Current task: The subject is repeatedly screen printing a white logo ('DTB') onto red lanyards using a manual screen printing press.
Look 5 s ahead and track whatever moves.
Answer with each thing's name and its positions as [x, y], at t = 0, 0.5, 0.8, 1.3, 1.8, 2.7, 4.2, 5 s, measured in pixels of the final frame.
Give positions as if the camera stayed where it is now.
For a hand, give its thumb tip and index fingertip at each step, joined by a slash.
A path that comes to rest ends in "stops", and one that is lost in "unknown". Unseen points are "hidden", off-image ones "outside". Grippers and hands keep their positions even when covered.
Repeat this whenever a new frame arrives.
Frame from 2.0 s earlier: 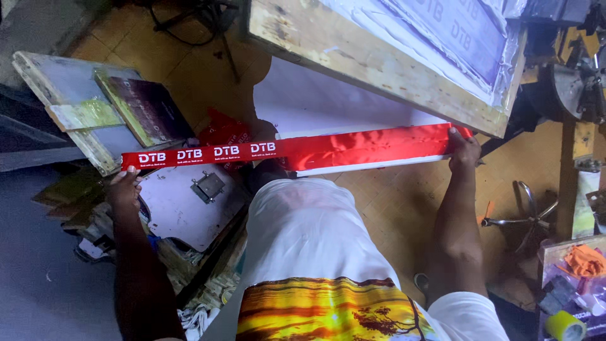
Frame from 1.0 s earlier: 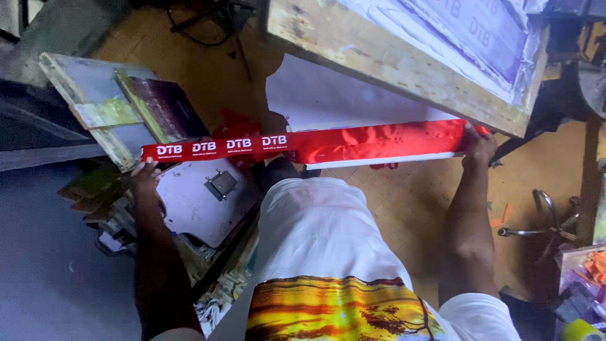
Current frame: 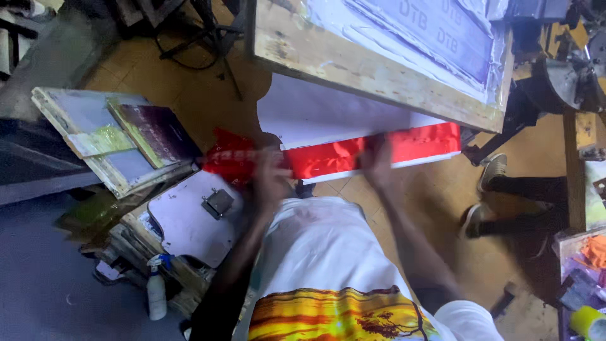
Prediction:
wooden screen printing frame: [393, 40] [393, 40] [393, 40] [393, 40] [393, 40] [402, 44] [340, 86] [325, 85]
small grey squeegee: [535, 9] [535, 9] [535, 9] [535, 9] [535, 9] [535, 9] [365, 107] [247, 101]
red lanyard ribbon: [327, 152] [345, 148] [345, 145] [343, 145] [223, 140] stops
left hand: [286, 169]/[272, 151] [330, 182]/[310, 149] [326, 180]/[298, 149] [287, 182]/[243, 154] [254, 164]/[273, 157] [232, 179]/[244, 177] [251, 87]/[247, 100] [246, 85]/[248, 102]
right hand: [369, 148]/[371, 139] [389, 144]/[411, 125] [392, 137]/[422, 119] [354, 159]/[373, 133] [364, 145]/[378, 139] [369, 181]/[368, 173] [374, 144]/[381, 133] [279, 151]/[290, 142]

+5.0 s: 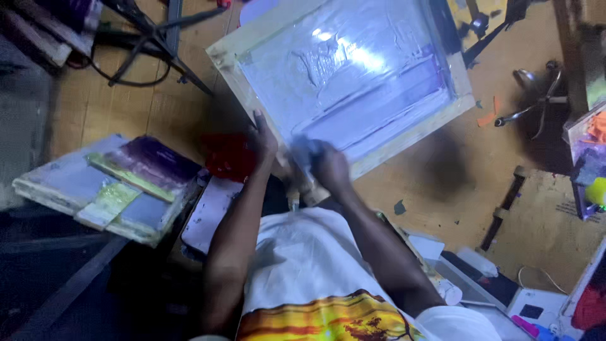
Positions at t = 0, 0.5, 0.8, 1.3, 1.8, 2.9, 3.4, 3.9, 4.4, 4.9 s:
wooden screen printing frame: [341, 81] [343, 81] [341, 81] [337, 79] [344, 82] [345, 80] [345, 75] [409, 102] [470, 141] [476, 110]
small grey squeegee: [305, 152] [433, 91] [327, 151] [430, 83] [371, 117] [468, 52] outside stops
left hand: [256, 108]/[257, 118] [263, 113]/[262, 122] [259, 112]/[259, 121] [260, 116]/[261, 124] [261, 116]/[261, 126] [262, 126]/[260, 133] [290, 177]/[285, 181] [300, 180]/[298, 180] [271, 190]/[273, 193] [272, 181]/[278, 180]
right hand: [311, 158]/[317, 145] [434, 96]/[440, 88] [343, 160]/[345, 144] [431, 83]/[439, 72] [385, 119]/[386, 110] [440, 38]/[445, 23] [407, 97]/[410, 87] [366, 279]/[368, 271] [435, 289]/[440, 274] [475, 251]/[488, 261]

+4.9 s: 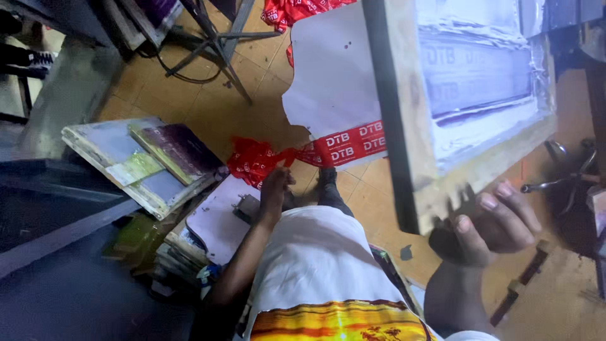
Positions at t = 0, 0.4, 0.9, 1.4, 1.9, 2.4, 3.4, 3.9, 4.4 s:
wooden screen printing frame: [464, 81] [490, 61] stops
red lanyard ribbon: [356, 152] [380, 146] [392, 144] [397, 151] [399, 155] [432, 164] [361, 169] [354, 166] [349, 167]
left hand: [285, 170]/[290, 172] [323, 181]/[321, 179] [318, 177]/[317, 172] [330, 177]/[325, 177] [330, 179]/[325, 176] [328, 180]/[331, 181] [212, 219]/[207, 219] [196, 215]/[195, 220] [189, 217]/[191, 221]
right hand: [454, 221]/[462, 225] [401, 210]/[398, 202] [483, 111]/[476, 115] [494, 118]/[489, 113] [497, 130]/[495, 131] [588, 148]/[579, 137] [485, 120]/[492, 125] [482, 115]/[486, 123] [480, 116]/[487, 122]

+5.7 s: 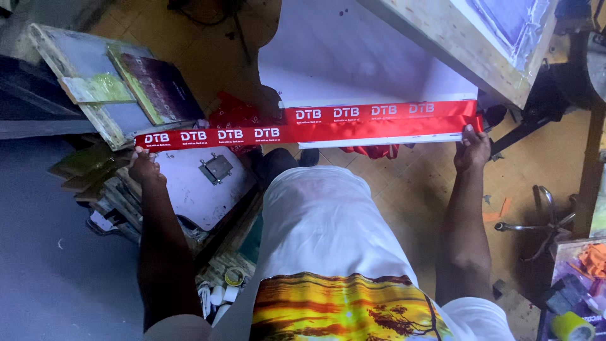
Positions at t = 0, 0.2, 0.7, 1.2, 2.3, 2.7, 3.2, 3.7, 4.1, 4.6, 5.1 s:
red lanyard ribbon: [308, 133] [307, 134] [310, 133] [309, 132] [344, 126] [381, 126] [390, 124] [393, 123] [394, 122] [388, 121] [390, 115]
left hand: [130, 150]/[136, 147] [132, 151]/[139, 148] [139, 150]/[142, 141] [136, 149]/[141, 141] [197, 157]/[183, 148] [316, 157]/[317, 138] [311, 151]/[311, 133] [308, 149]/[311, 134] stops
right hand: [468, 124]/[477, 133] [468, 124]/[476, 132] [468, 122]/[477, 130] [469, 124]/[479, 131] [422, 145]/[454, 117] [468, 120]/[468, 124] [497, 117]/[495, 117] [479, 115]/[482, 117] [476, 113]/[480, 118] [475, 118]/[483, 132] [404, 139]/[426, 117]

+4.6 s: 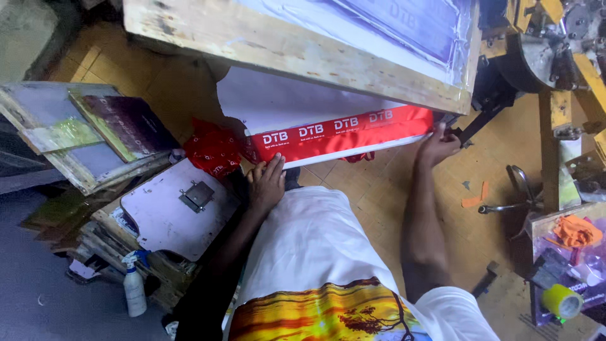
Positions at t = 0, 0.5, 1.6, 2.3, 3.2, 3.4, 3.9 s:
red lanyard ribbon: [350, 141] [350, 140] [301, 150] stops
left hand: [283, 172]/[285, 157] [282, 171]/[283, 157] [262, 191]/[267, 181] [245, 127]/[246, 137] [262, 148]/[256, 147] [255, 148]/[252, 148] [230, 162]/[232, 162]
right hand: [435, 121]/[445, 133] [372, 152]/[389, 129] [258, 201]/[251, 180] [417, 100]/[418, 107] [429, 103]/[424, 110] [446, 107]/[448, 119] [452, 143]/[451, 137]

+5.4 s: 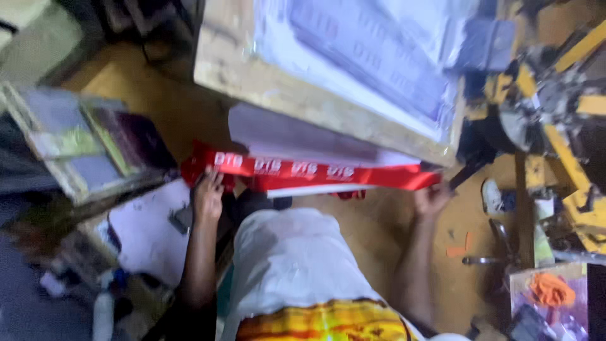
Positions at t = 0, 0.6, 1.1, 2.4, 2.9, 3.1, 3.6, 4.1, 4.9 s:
red lanyard ribbon: [320, 170] [326, 165] [302, 165] [276, 169] [275, 170] [275, 170] [273, 170] [273, 170] [339, 164]
left hand: [212, 176]/[210, 171] [207, 172]/[207, 165] [185, 178]/[187, 175] [119, 187]/[120, 188] [116, 187]/[119, 192] [119, 187]/[121, 189] [115, 190]/[121, 188] [120, 186]/[122, 190] [302, 197]/[305, 185]
right hand: [443, 175]/[444, 180] [455, 174]/[448, 170] [442, 165]/[433, 171] [418, 159]/[424, 165] [417, 162]/[428, 166] [419, 161]/[427, 166] [427, 164]/[429, 168] [419, 163]/[426, 165] [286, 209]/[288, 176]

